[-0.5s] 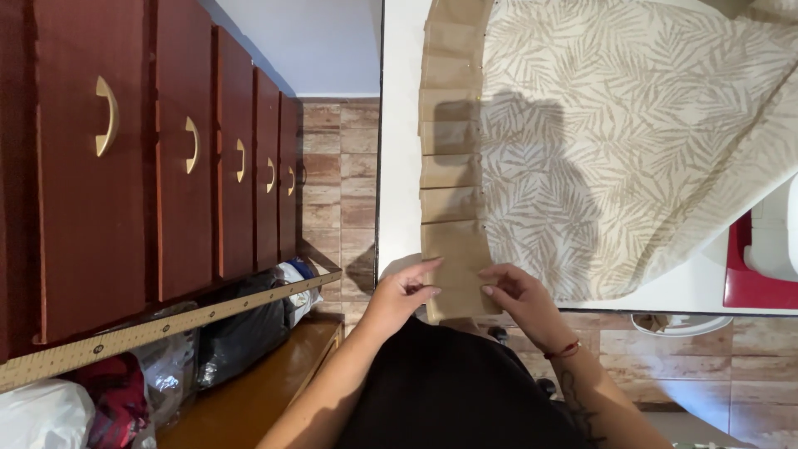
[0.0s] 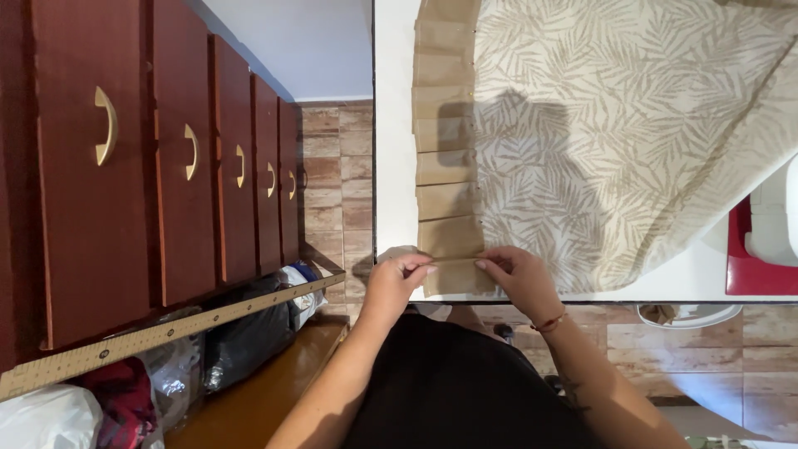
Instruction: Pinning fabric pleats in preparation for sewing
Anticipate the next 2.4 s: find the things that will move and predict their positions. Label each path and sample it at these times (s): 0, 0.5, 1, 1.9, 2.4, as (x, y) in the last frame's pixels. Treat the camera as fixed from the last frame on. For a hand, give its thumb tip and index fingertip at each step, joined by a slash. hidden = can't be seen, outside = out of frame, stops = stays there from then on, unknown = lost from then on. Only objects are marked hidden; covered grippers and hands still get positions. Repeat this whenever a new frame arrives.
left hand: (431, 268)/(430, 259) (433, 268)/(427, 266) (433, 269)/(426, 264) (474, 291)/(474, 284) (472, 298)/(479, 291)

